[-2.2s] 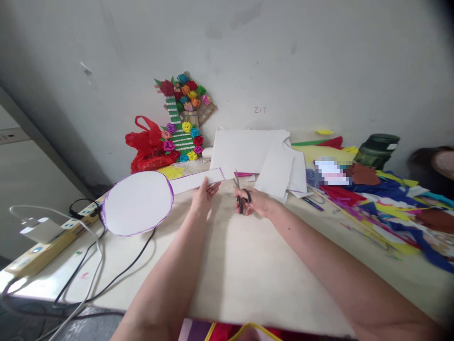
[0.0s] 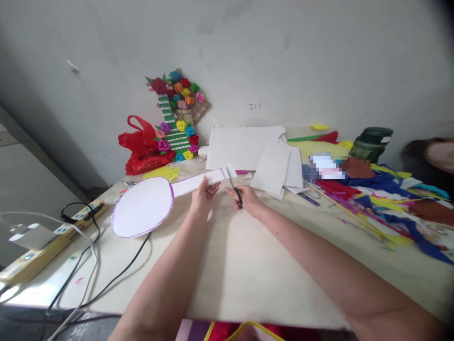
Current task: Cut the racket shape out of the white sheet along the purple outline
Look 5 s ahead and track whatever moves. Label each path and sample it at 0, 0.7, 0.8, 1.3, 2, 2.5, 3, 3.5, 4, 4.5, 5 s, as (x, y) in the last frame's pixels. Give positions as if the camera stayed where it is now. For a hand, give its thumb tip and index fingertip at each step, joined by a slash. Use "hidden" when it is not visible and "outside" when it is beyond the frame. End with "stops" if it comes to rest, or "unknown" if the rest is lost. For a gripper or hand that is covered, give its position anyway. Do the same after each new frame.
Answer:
white racket-shaped cutout with purple outline: (146, 206) (148, 204) (148, 205) (151, 209) (155, 207) (152, 201) (171, 172) (177, 160) (165, 163) (161, 161) (166, 159)
black-handled scissors: (236, 189) (238, 188) (238, 188) (239, 186) (243, 185) (249, 179) (250, 175) (244, 178) (241, 184) (240, 189) (241, 191)
left hand: (207, 178)/(209, 177) (216, 181)/(215, 180) (215, 181)/(214, 179) (214, 182)/(213, 180) (221, 183)/(220, 182) (216, 183)/(216, 180) (220, 188)/(217, 183) (217, 181)/(217, 181) (211, 178)/(211, 180) stops
right hand: (225, 190)/(233, 196) (229, 186)/(233, 196) (228, 187)/(235, 196) (229, 185)/(233, 186) (235, 182)/(246, 176) (242, 174)/(248, 173) (241, 182)/(243, 178) (233, 186)/(238, 180) (231, 191)/(239, 185) (232, 198)/(236, 194) (233, 198)/(239, 198)

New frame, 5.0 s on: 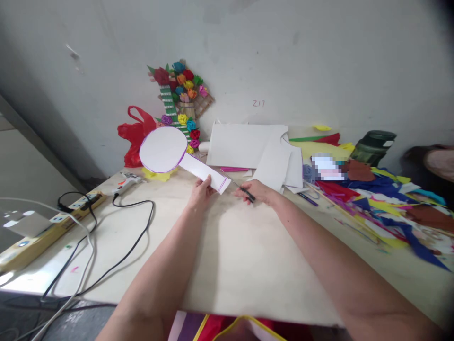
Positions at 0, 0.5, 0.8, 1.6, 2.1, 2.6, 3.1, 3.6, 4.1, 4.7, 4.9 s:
white racket-shaped cutout with purple outline: (166, 152) (173, 152) (173, 153) (174, 152) (173, 153) (173, 153) (175, 154) (175, 153) (166, 144) (164, 141) (165, 140)

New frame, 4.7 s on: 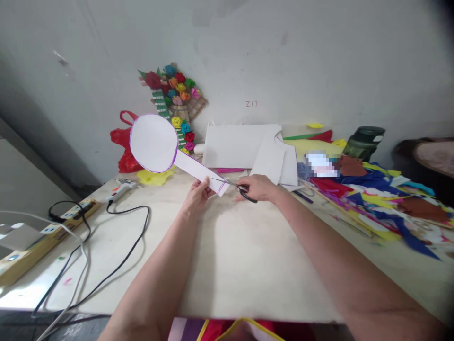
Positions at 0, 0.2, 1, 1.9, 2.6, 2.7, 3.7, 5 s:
white racket-shaped cutout with purple outline: (157, 145) (158, 144) (156, 144) (157, 147) (159, 146) (161, 146) (173, 148) (162, 155)
black-handled scissors: (236, 187) (237, 186) (236, 186) (242, 179) (242, 170) (240, 174) (242, 176) (239, 190)
right hand: (236, 197)/(239, 193) (235, 199)/(240, 193) (234, 201)/(238, 193) (234, 188)/(237, 187) (236, 180)/(235, 173) (232, 183)/(233, 176) (233, 180)/(235, 176) (234, 196)/(239, 200)

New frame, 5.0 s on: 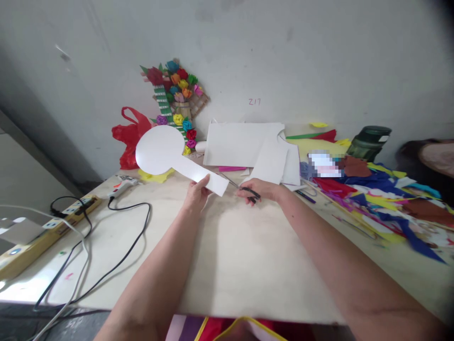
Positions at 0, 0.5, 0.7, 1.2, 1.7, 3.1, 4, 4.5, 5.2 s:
white racket-shaped cutout with purple outline: (163, 152) (164, 152) (164, 152) (164, 152) (165, 153) (182, 133) (192, 140) (179, 149) (198, 156)
left hand: (209, 176)/(208, 173) (210, 177)/(208, 173) (210, 177)/(208, 173) (210, 177)/(208, 173) (209, 177)/(207, 173) (218, 180)/(220, 179) (211, 175)/(213, 180) (187, 176)/(171, 161) (179, 163)/(180, 160)
right hand: (236, 194)/(241, 199) (234, 195)/(240, 198) (233, 194)/(239, 198) (232, 195)/(239, 199) (232, 195)/(238, 198) (229, 193)/(228, 194) (231, 187)/(233, 191) (240, 187)/(240, 192) (250, 166)/(243, 173)

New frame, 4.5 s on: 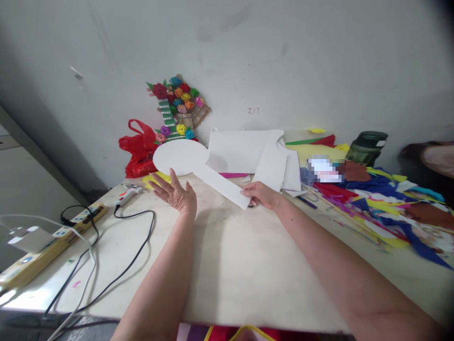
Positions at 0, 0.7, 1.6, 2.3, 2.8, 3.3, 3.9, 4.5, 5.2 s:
white racket-shaped cutout with purple outline: (183, 158) (201, 164) (220, 178) (215, 177) (218, 179) (227, 190) (225, 188) stops
black-handled scissors: hidden (246, 197) (246, 197) (246, 198) (257, 193) (260, 191) (260, 184) stops
left hand: (190, 183)/(175, 170) (183, 171)/(183, 169) (204, 186)/(203, 186) (199, 185)/(199, 184) (201, 185)/(201, 185) (205, 188)/(207, 186) (211, 194)/(211, 189) (211, 194)/(208, 186) (210, 194)/(208, 185)
right hand: (242, 194)/(242, 198) (251, 173)/(244, 180) (246, 180)/(247, 185) (250, 200)/(245, 194) (252, 192)/(252, 188) (250, 190)/(253, 185) (250, 189)/(254, 182) (252, 187)/(254, 182) (256, 183)/(255, 182)

